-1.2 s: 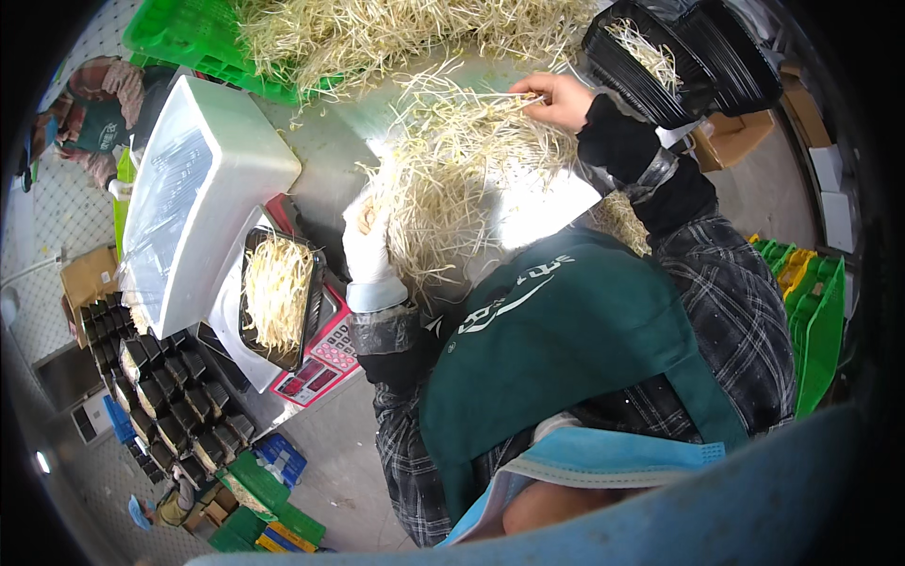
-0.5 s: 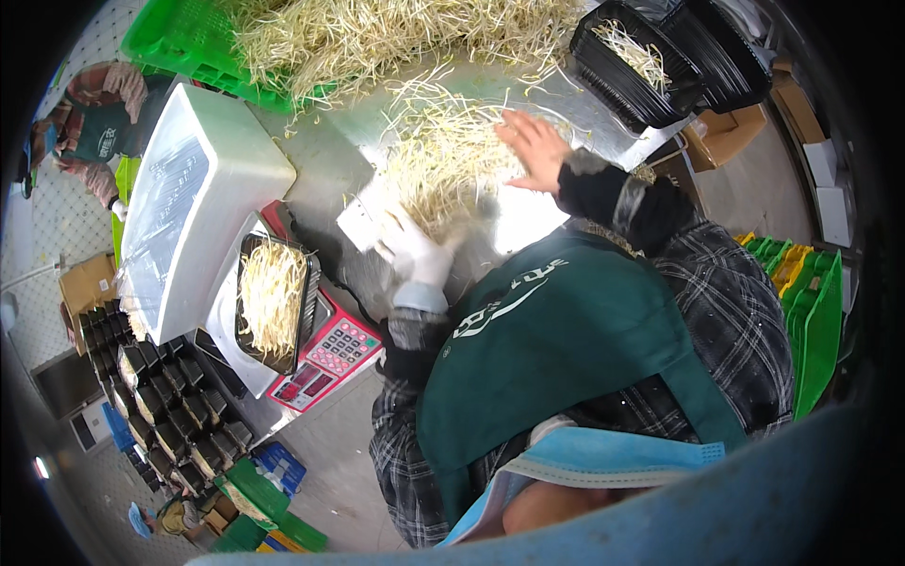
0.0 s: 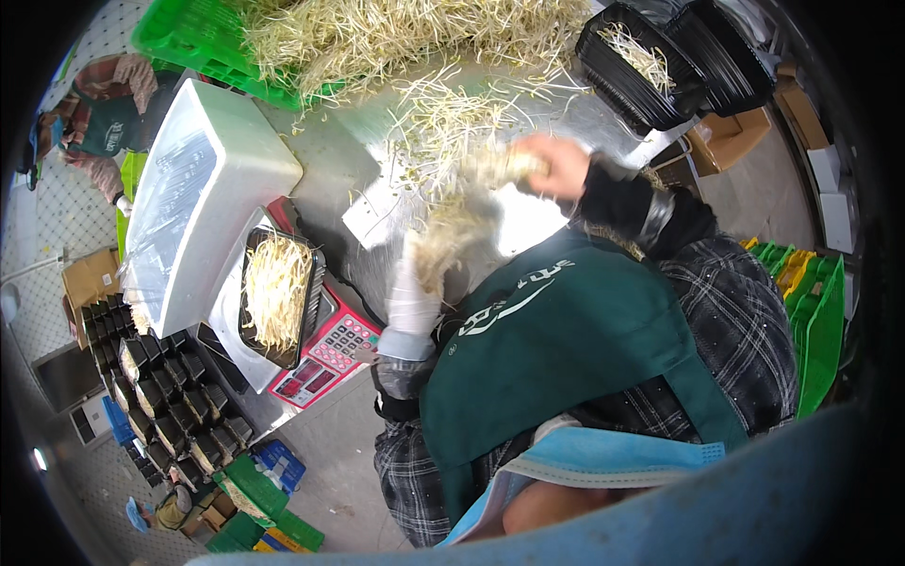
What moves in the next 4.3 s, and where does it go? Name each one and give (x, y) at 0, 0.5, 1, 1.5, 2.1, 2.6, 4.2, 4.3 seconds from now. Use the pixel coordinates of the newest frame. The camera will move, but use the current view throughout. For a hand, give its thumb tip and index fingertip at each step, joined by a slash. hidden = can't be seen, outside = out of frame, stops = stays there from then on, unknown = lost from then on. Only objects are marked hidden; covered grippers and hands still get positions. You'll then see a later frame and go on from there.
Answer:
bunch of bean sprouts: (464, 205) (463, 193) (466, 209) (452, 186) (457, 183) (442, 177) (300, 283) (314, 274)
black plastic tray of sprouts: (280, 297) (280, 297) (280, 297) (280, 297) (280, 297) (280, 297) (262, 319) (271, 311)
left hand: (445, 263)/(425, 231) (450, 242)/(428, 190) (466, 237)/(424, 174) (442, 201)/(412, 172) (442, 280)/(399, 220) (459, 286)/(380, 262) (224, 339)/(209, 312) (244, 323)/(216, 296)
right hand: (531, 178)/(509, 148) (467, 168)/(445, 134) (497, 240)/(458, 179) (481, 186)/(455, 152) (499, 179)/(472, 122) (472, 194)/(448, 148) (291, 297)/(254, 267) (302, 301)/(263, 268)

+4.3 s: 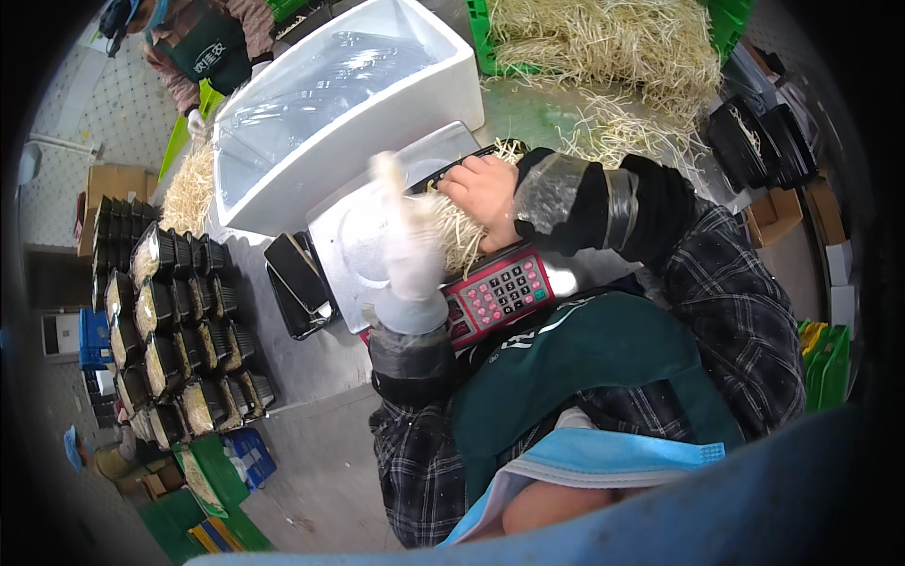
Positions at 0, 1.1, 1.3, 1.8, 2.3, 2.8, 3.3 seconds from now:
bunch of bean sprouts: (455, 226) (480, 202) (487, 210) (465, 222) (451, 232) (451, 232) (487, 229)
small handful of bean sprouts: hidden hidden hidden (561, 183) (571, 167) (458, 205) (496, 203)
black plastic tray of sprouts: (460, 219) (473, 212) (490, 209) (496, 203) (484, 216) stops
left hand: (433, 214)/(392, 178) (478, 242)/(453, 166) (485, 239)/(463, 172) (491, 246)/(457, 170) (460, 255)/(420, 176) (390, 213)/(357, 191) (470, 220)/(458, 192)
right hand: (485, 226)/(452, 178) (526, 211)/(479, 146) (545, 189)/(521, 165) (583, 187)/(578, 158) (597, 157)/(589, 135) (474, 217)/(445, 171) (512, 215)/(478, 174)

